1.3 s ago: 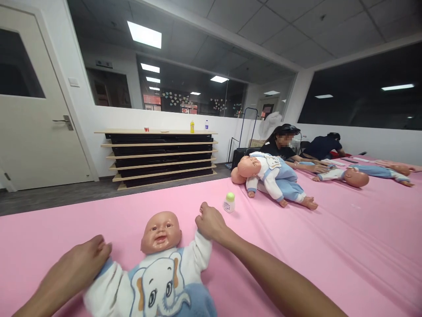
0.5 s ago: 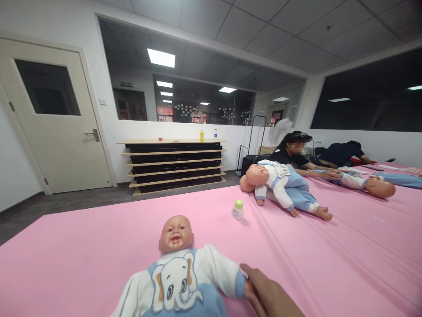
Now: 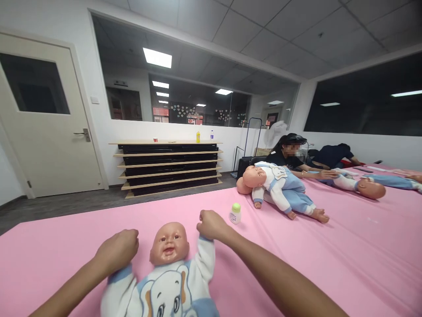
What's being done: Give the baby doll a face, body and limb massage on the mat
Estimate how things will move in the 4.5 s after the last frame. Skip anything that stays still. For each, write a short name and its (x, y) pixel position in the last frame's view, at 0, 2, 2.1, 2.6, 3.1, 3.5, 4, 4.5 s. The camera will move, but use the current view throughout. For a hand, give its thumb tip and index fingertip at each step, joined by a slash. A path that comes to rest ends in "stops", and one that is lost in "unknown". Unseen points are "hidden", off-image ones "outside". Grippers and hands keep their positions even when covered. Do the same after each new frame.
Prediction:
baby doll in blue and white elephant onesie: (166, 295) (163, 314) (164, 314) (171, 316) (168, 312) outside outside outside
left hand: (135, 239)/(131, 249) (85, 303)/outside (110, 268)/(92, 287) (135, 257)/(130, 267) (129, 257)/(123, 267) outside outside outside
right hand: (204, 225)/(203, 221) (227, 245)/(224, 250) (215, 233)/(214, 239) (202, 237)/(204, 239) (207, 231)/(208, 228) (245, 248)/(244, 252) (246, 255)/(246, 253) (244, 255)/(245, 253)

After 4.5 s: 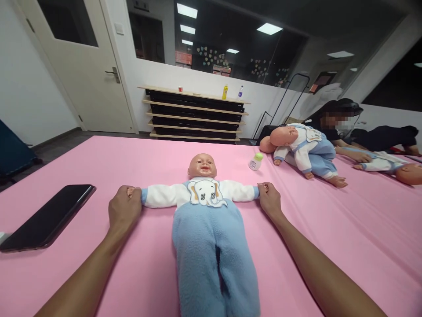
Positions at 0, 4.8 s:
left hand: (138, 188)/(137, 192) (186, 161)/(179, 165)
right hand: (262, 185)/(261, 186) (236, 182)/(232, 177)

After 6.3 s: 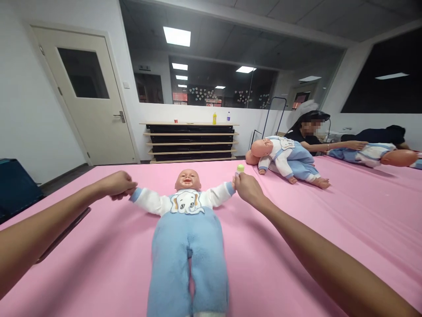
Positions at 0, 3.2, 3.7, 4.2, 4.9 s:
left hand: (139, 185)/(130, 189) (189, 183)/(181, 185) unknown
right hand: (237, 176)/(238, 184) (175, 207)/(175, 209) (244, 184)/(242, 196) (215, 176)/(215, 178) (234, 177)/(235, 185)

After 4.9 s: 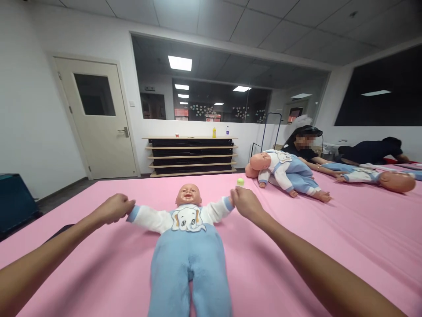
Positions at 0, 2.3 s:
left hand: (136, 202)/(128, 210) (187, 196)/(180, 199)
right hand: (232, 192)/(234, 199) (177, 217)/(177, 217)

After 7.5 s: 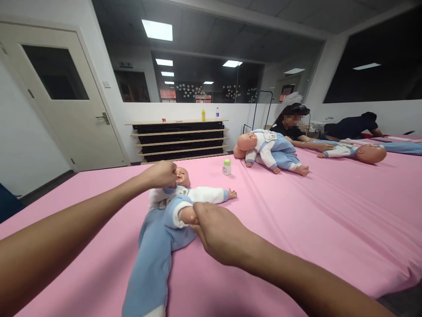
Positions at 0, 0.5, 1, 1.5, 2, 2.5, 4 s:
left hand: (176, 178)/(173, 179) (154, 174)/(151, 172) (126, 194)/(123, 199) (181, 191)/(181, 187) (132, 180)/(129, 183) (135, 176)/(132, 179) (161, 177)/(160, 177)
right hand: (198, 223)/(199, 222) (215, 239)/(219, 238) (236, 285)/(241, 287) (186, 219)/(187, 219) (238, 275)/(240, 279) unknown

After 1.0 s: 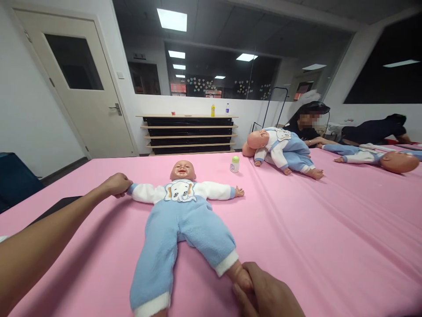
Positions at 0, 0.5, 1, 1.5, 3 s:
left hand: (136, 183)/(132, 187) (189, 184)/(189, 181) (141, 169)/(139, 172) (145, 165)/(142, 168) (170, 168)/(168, 168)
right hand: (241, 284)/(246, 286) (194, 212)/(195, 212) (245, 275)/(247, 278) unknown

